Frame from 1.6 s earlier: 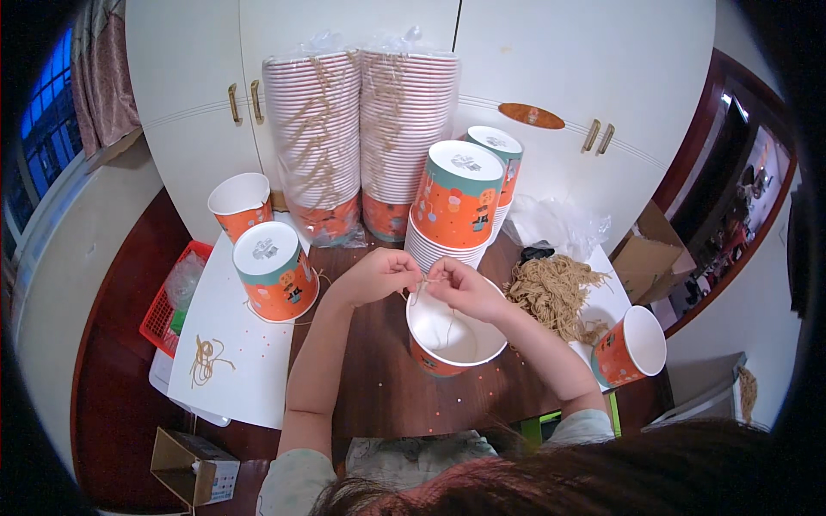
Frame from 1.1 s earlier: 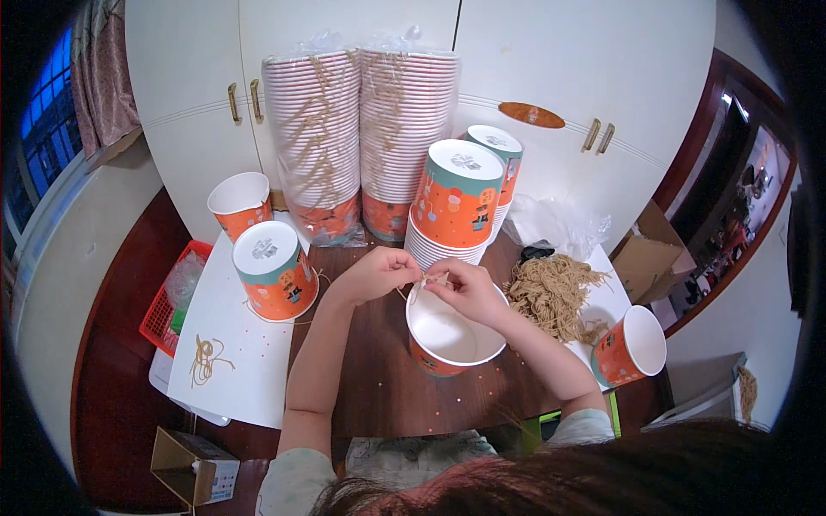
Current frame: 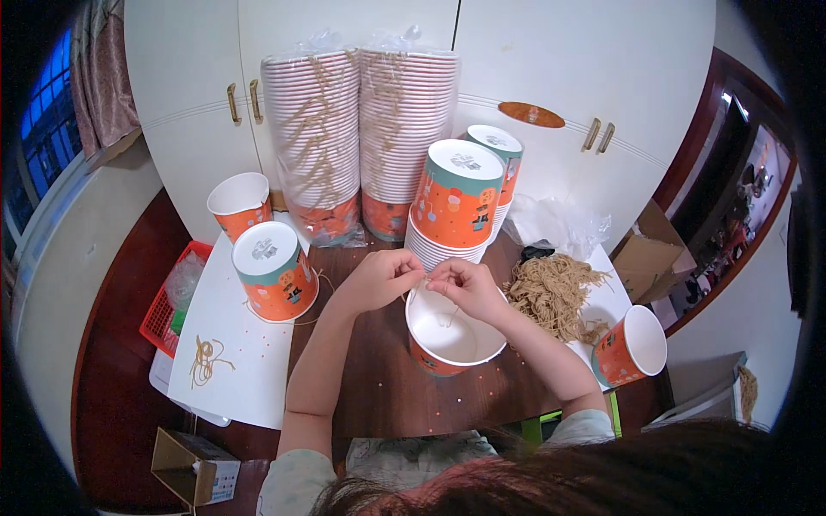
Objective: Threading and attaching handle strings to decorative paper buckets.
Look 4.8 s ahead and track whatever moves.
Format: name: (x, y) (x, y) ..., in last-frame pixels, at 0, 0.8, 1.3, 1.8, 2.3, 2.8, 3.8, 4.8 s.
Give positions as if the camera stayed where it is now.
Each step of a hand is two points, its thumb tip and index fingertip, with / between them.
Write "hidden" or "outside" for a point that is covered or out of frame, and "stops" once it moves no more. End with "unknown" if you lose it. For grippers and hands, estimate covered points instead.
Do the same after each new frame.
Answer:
piece of tan twine: (427, 277) (426, 278) (423, 281) (422, 281) (418, 285) (403, 286) (393, 392) (391, 396)
left hand: (421, 276)/(418, 276) (423, 279)/(418, 277) (423, 272)/(414, 272) (421, 269)/(415, 268) (416, 265)/(411, 265) (408, 257)/(403, 258) (376, 402)/(382, 399) (381, 406)/(387, 401)
right hand: (430, 284)/(431, 279) (425, 287)/(424, 279) (427, 287)/(429, 282) (423, 292)/(419, 287) (425, 291)/(425, 294) (429, 297)/(431, 298) (391, 438)/(393, 436) (406, 444)/(412, 443)

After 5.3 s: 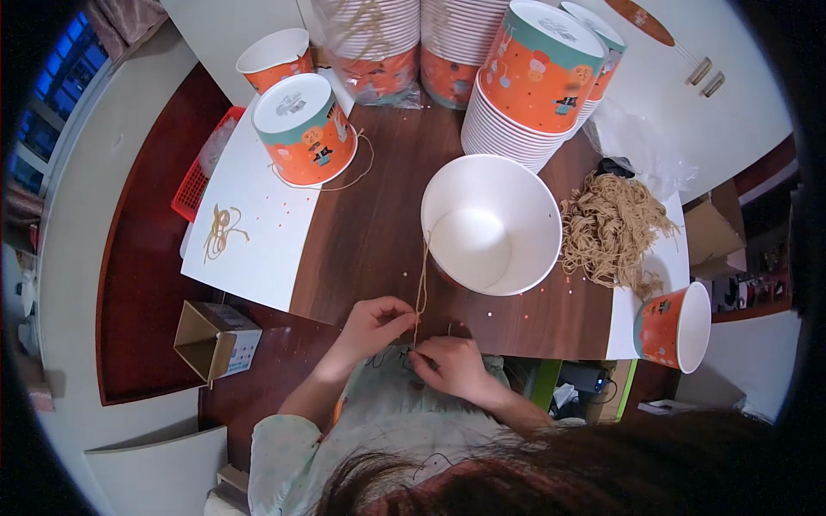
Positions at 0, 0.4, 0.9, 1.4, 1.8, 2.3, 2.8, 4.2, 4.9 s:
piece of tan twine: (419, 302) (420, 301) (425, 303) (425, 303) (426, 303) (427, 301) (417, 294) (427, 307) (501, 337)
left hand: (410, 318)/(414, 314) (413, 322)/(416, 320) (417, 322)/(419, 319) (419, 322)/(420, 319) (418, 322)/(419, 319) (423, 331)/(421, 323) (413, 312)/(413, 312) (426, 256)/(428, 255) (452, 165)/(446, 151)
right hand: (416, 358)/(423, 356) (423, 347)/(429, 333) (431, 330)/(435, 319) (432, 333)/(435, 329) (431, 335)/(434, 330) (429, 337)/(435, 335) (415, 355)/(418, 352) (433, 394)/(431, 388) (592, 430)/(594, 417)

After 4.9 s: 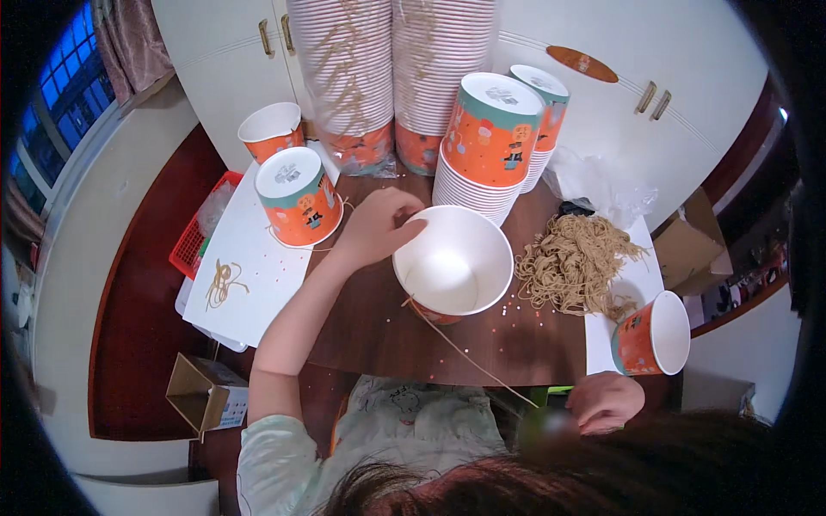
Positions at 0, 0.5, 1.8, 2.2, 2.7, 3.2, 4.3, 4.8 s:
orange and teal paper bucket: (452, 266) (448, 273) (466, 256) (466, 254) (464, 256) (465, 254) (472, 253) (500, 256)
piece of tan twine: (475, 365) (491, 377) (454, 300) (445, 295) (426, 302) (426, 307) (424, 304) (439, 284)
left hand: (417, 223)/(412, 213) (460, 220)/(460, 212) (445, 307)/(450, 313) (429, 299)/(427, 298) (414, 285)/(409, 281) (410, 294)/(404, 287) (414, 288)/(417, 282) (416, 284)/(416, 285)
right hand: (577, 434)/(576, 422) (615, 365)/(596, 354) (478, 278)/(473, 263) (456, 293)/(457, 270) (425, 288)/(422, 281) (430, 287)/(431, 281) (425, 302)/(429, 279) (457, 306)/(467, 296)

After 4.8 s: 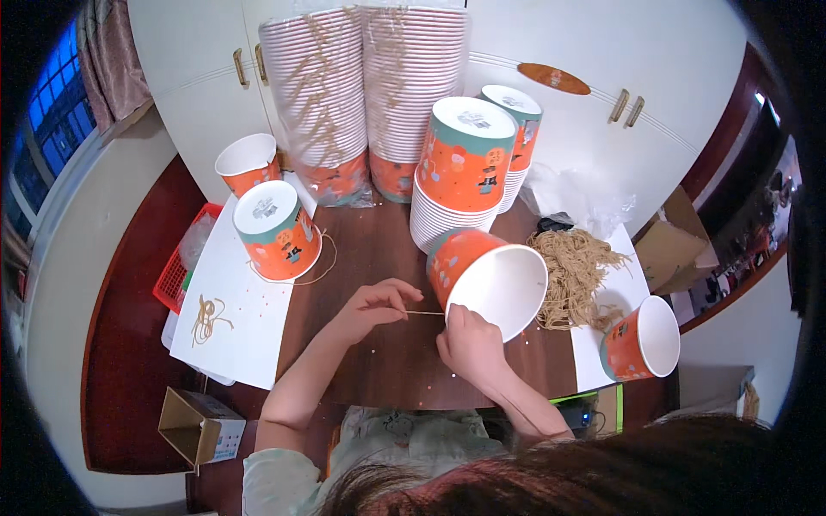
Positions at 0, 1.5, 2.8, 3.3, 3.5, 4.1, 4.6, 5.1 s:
orange and teal paper bucket: (485, 281) (452, 270) stops
piece of tan twine: (426, 312) (435, 296) (430, 282) (430, 260) (429, 265) (427, 280) stops
left hand: (402, 313)/(402, 315) (420, 264)/(428, 258) (429, 282)/(431, 281) (416, 280)/(413, 276) (414, 286)/(410, 280) (421, 282)/(408, 278) (404, 303)/(396, 296) (410, 282)/(416, 275)
right hand: (446, 332)/(455, 322) (448, 292)/(452, 282) (447, 281)/(443, 272) (422, 321)/(425, 313) (412, 316)/(421, 305) (423, 286)/(436, 271) stops

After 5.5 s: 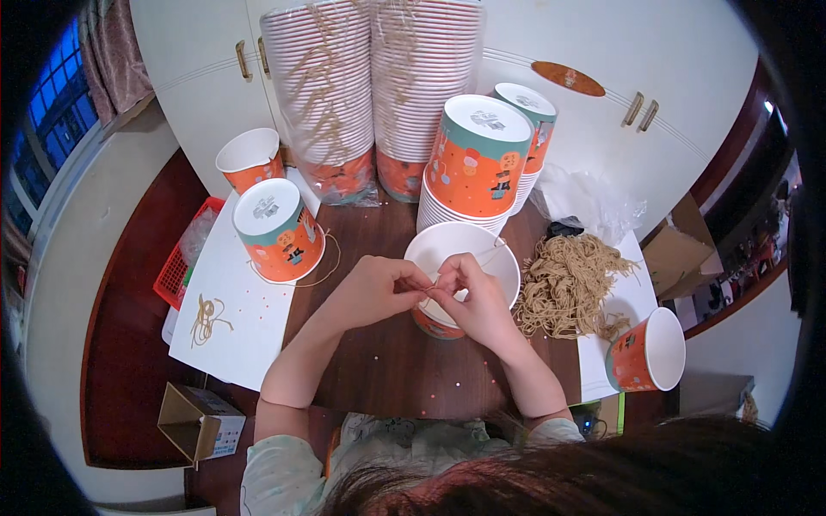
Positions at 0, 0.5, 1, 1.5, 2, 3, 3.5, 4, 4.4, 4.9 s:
left hand: (421, 294)/(426, 286) (422, 297)/(436, 267) (425, 296)/(435, 267) (426, 291)/(423, 283) (420, 287)/(417, 284) (417, 295)/(424, 286) (426, 296)/(434, 285) (423, 296)/(437, 254) stops
right hand: (433, 292)/(445, 272) (439, 308)/(438, 276) (442, 300)/(441, 292) (443, 298)/(444, 289) (442, 293)/(446, 286) (439, 296)/(442, 289) (440, 293)/(443, 286) (443, 297)/(443, 289) (440, 303)/(439, 294) (439, 294)/(442, 288)

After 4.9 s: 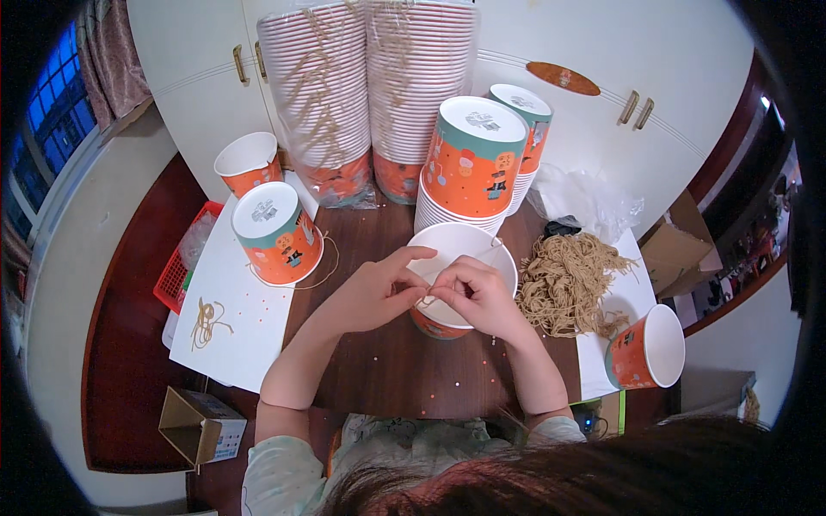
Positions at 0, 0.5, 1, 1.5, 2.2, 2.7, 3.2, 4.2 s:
left hand: (417, 295)/(430, 255) (419, 297)/(417, 290) (405, 275)/(406, 268) (427, 299)/(425, 288) (422, 279)/(420, 275) (417, 270)/(412, 266) (422, 282)/(420, 268) (409, 301)/(405, 293)
right hand: (436, 294)/(439, 288) (439, 291)/(441, 285) (441, 298)/(443, 294) (445, 288)/(447, 284) (442, 292)/(443, 290) (443, 297)/(447, 292) (448, 284)/(450, 282) (474, 305)/(476, 284)

